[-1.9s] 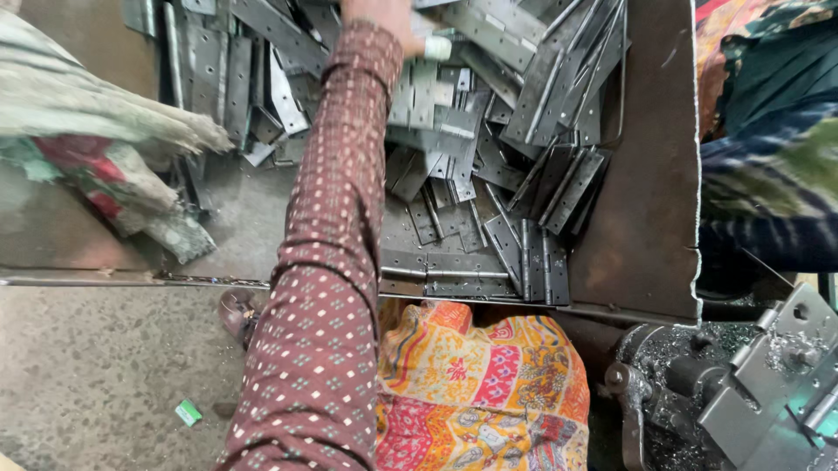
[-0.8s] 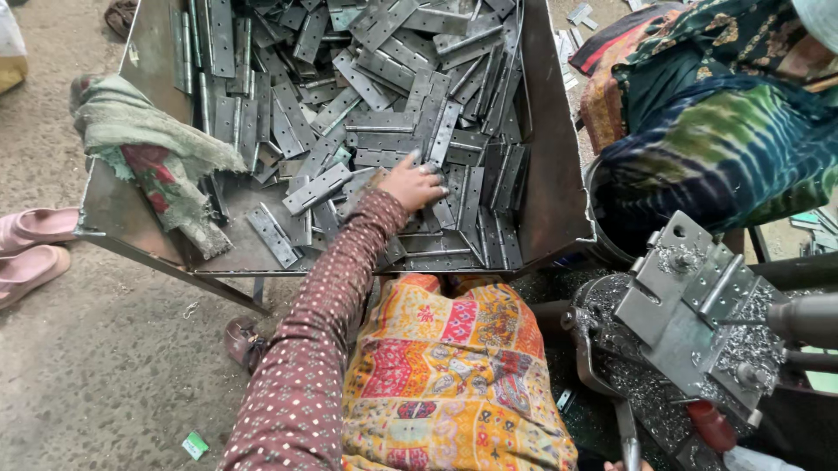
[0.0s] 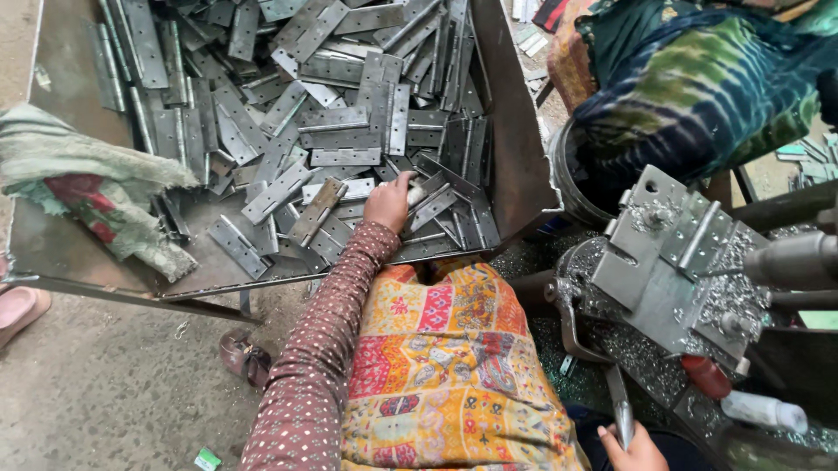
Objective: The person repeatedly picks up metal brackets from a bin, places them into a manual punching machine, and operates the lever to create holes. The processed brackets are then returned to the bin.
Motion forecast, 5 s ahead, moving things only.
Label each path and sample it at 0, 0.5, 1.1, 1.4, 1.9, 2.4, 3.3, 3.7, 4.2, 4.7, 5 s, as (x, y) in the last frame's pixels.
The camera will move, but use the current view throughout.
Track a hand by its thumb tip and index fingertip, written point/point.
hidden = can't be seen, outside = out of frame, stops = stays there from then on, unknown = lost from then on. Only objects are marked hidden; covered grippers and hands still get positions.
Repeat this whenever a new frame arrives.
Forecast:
steel hinge: (429, 205) (507, 201) (661, 290) (669, 282) (674, 274) (672, 259) (679, 225) (677, 302) (711, 302) (639, 284) (670, 275)
metal machine lever: (618, 396) (591, 383) (577, 377) (574, 378) (574, 370) (570, 374) (560, 375) (588, 377) (590, 378) (588, 375) (570, 369)
left hand: (409, 198)/(410, 181) (467, 204)/(476, 177) (645, 317)/(629, 285) (635, 297)/(636, 272) (633, 294)/(638, 272) (636, 279)/(632, 265) (646, 244)/(643, 236) (629, 327)/(636, 303) (682, 315)/(688, 308) (630, 307)/(615, 263) (632, 304)/(631, 279)
right hand: (595, 421)/(609, 419) (575, 408)/(594, 409) (562, 405)/(584, 410) (559, 399)/(575, 400) (557, 392)/(578, 388) (556, 395)/(572, 394) (551, 397)/(566, 396) (574, 400)/(599, 405) (572, 400)/(596, 404) (573, 401)/(599, 402) (557, 394)/(574, 393)

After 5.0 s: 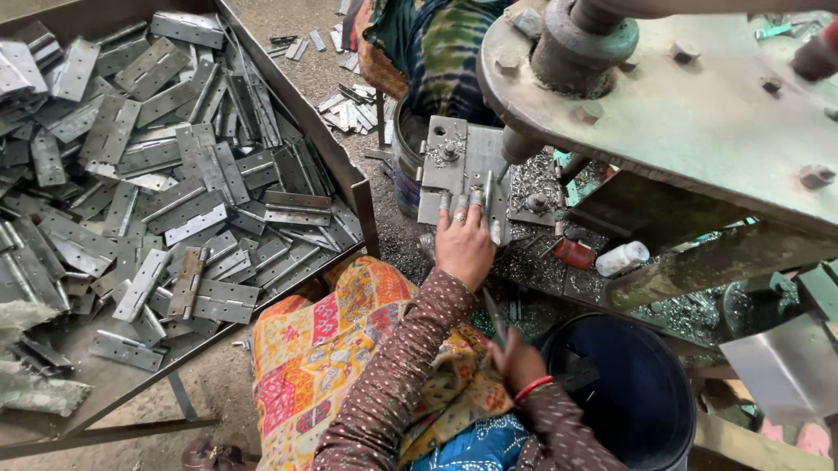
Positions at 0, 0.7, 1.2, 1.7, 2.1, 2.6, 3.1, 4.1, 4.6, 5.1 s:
steel hinge: (487, 200) (494, 190) (500, 166) (491, 159) (491, 159) (491, 159) (491, 159) hidden hidden hidden
steel hinge: (297, 208) (297, 208) (297, 208) (297, 208) (300, 203) (320, 206) (485, 229) (490, 194) (495, 180) (498, 161)
metal machine lever: (495, 318) (500, 323) (507, 318) (510, 316) (516, 322) (512, 321) (505, 325) (496, 329) (500, 331) (502, 325)
left hand: (486, 237)/(479, 219) (484, 221)/(480, 212) (489, 203)/(489, 192) (452, 201)/(453, 183) (304, 198)/(310, 171) (308, 225)/(301, 195) (507, 253)/(483, 227) (485, 226)/(482, 211) (488, 212)/(490, 205) (489, 201)/(486, 202)
right hand: (493, 344)/(508, 337) (499, 347)/(514, 340) (502, 344)/(520, 341) (504, 343)/(520, 343) (511, 351)/(521, 350) (505, 348)/(516, 343) (499, 347)/(520, 341) (494, 358)/(509, 348) (498, 359)/(514, 354) (497, 351)/(515, 348)

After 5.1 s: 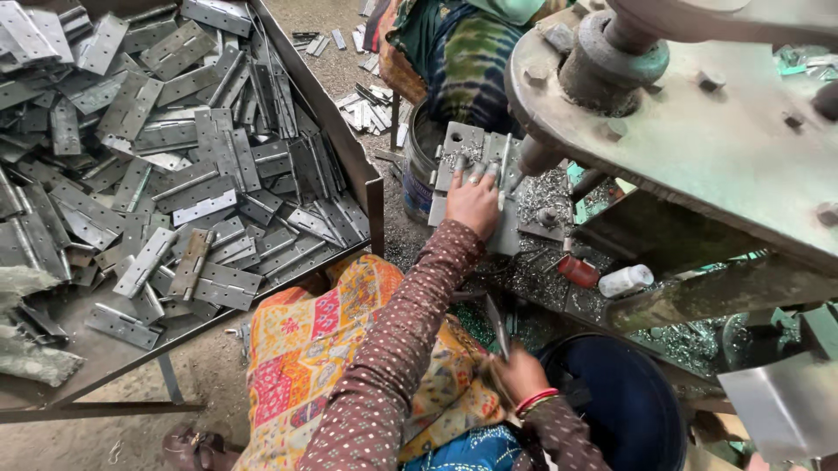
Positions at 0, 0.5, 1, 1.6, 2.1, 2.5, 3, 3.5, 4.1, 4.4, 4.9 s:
steel hinge: (501, 162) (495, 233) (448, 206) (492, 208) (493, 191) (497, 175) (496, 158) stops
brownish steel hinge: (191, 263) (191, 263) (191, 263) (191, 263) (191, 263) (191, 263) (191, 263) (191, 263) (176, 285) (214, 251) (469, 203)
metal machine lever: (498, 326) (499, 313) (499, 322) (487, 327) (486, 329) (492, 327) (489, 329) (516, 317) (524, 320) (515, 316) (500, 316)
left hand: (491, 202)/(487, 202) (481, 258)/(484, 245) (475, 221)/(466, 192) (489, 245)/(481, 228) (487, 222)/(483, 206) (492, 215)/(488, 205) (493, 187)/(490, 182) (306, 233)/(294, 218) (193, 270)/(187, 262) (213, 275)/(210, 254) (447, 215)/(461, 189)
right hand: (492, 352)/(510, 349) (497, 342)/(514, 335) (494, 349)/(514, 344) (486, 354)/(498, 348) (486, 354)/(501, 344) (490, 352)/(504, 345) (487, 350)/(502, 347) (511, 352)/(527, 353) (513, 349)/(526, 347) (511, 349)/(526, 346) (496, 347)/(517, 341)

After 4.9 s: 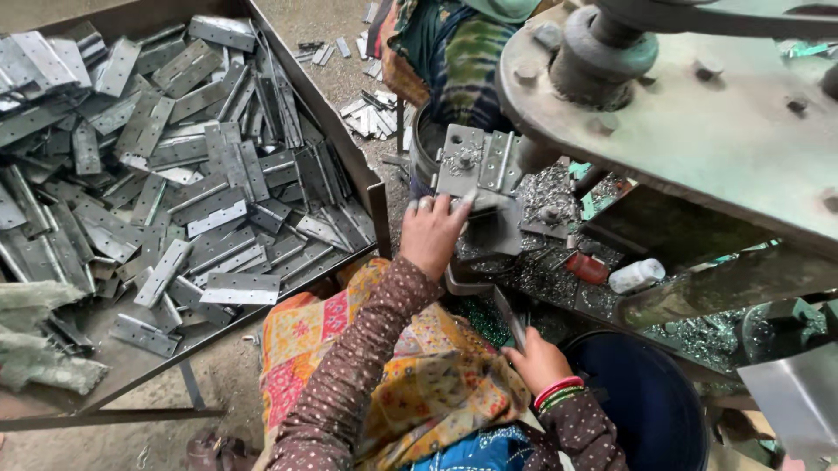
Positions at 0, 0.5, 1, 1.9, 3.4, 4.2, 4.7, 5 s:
brownish steel hinge: (474, 205) (484, 207) (500, 229) (500, 193) (505, 243) (475, 208) (499, 204) (500, 209)
metal machine lever: (509, 318) (508, 317) (513, 320) (498, 331) (514, 310) (514, 322) (499, 326) (506, 321)
left hand: (453, 217)/(467, 192) (446, 224)/(455, 201) (503, 257)/(487, 232) (496, 224)/(492, 211) (490, 268)/(494, 248) (486, 234)/(461, 214) (494, 249)/(490, 227) (491, 252)/(488, 237)
right hand: (506, 349)/(527, 344) (504, 348)/(527, 343) (509, 349)/(530, 343) (497, 355)/(511, 347) (507, 338)/(529, 336) (504, 347)/(525, 345) (497, 351)/(511, 347) (503, 352)/(519, 350)

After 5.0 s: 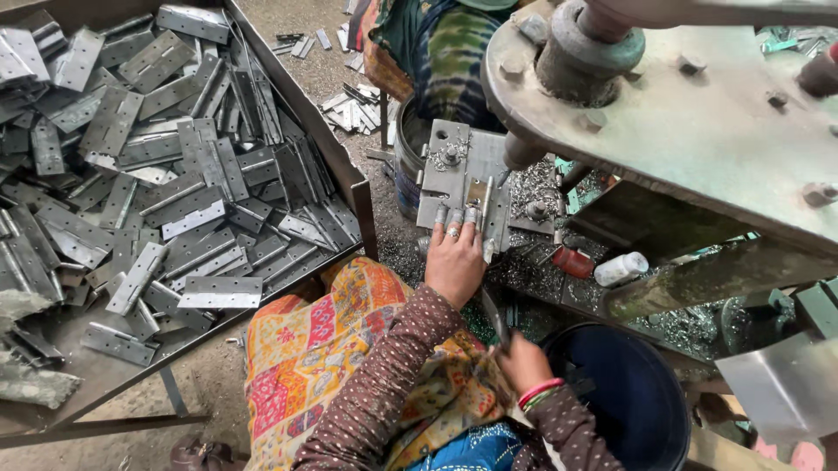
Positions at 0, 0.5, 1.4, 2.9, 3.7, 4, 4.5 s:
brownish steel hinge: (486, 207) (484, 188) (488, 158) stops
steel hinge: (220, 292) (220, 292) (220, 292) (254, 248) (476, 215) stops
left hand: (477, 251)/(474, 235) (478, 225)/(474, 212) (478, 200)/(477, 190) (253, 247)/(245, 235) (494, 254)/(472, 236) (483, 252)/(476, 231) (477, 248)/(472, 235)

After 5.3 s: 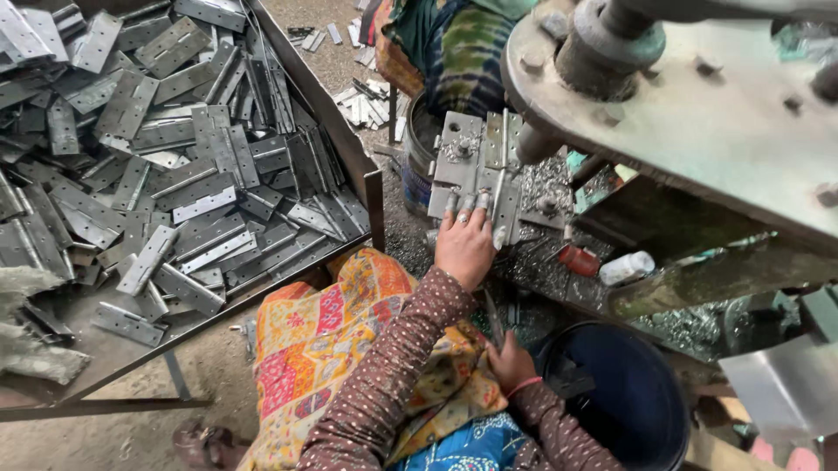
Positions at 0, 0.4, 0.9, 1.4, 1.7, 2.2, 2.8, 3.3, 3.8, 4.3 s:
steel hinge: (498, 201) (498, 203) (494, 185) (494, 185) (502, 167) (498, 169) (503, 158) (496, 231) (472, 196) (490, 205)
metal machine lever: (495, 318) (494, 322) (491, 322) (489, 324) (502, 310) (492, 318) (492, 327) (503, 303) (499, 308) (497, 313)
left hand: (487, 240)/(484, 229) (492, 231)/(488, 217) (487, 220)/(485, 211) (485, 229)/(484, 222) (497, 208)/(493, 203) (488, 211)/(485, 201) (496, 186)/(491, 186) (483, 262)/(484, 241) (500, 211)/(490, 191) (486, 238)/(480, 219)
right hand: (486, 345)/(502, 341) (490, 348)/(508, 343) (488, 349)/(503, 342) (486, 351)/(504, 346) (498, 343)/(518, 336) (486, 347)/(502, 341) (486, 347)/(500, 344) (494, 333)/(515, 329) (494, 339)/(513, 337) (492, 342)/(511, 339)

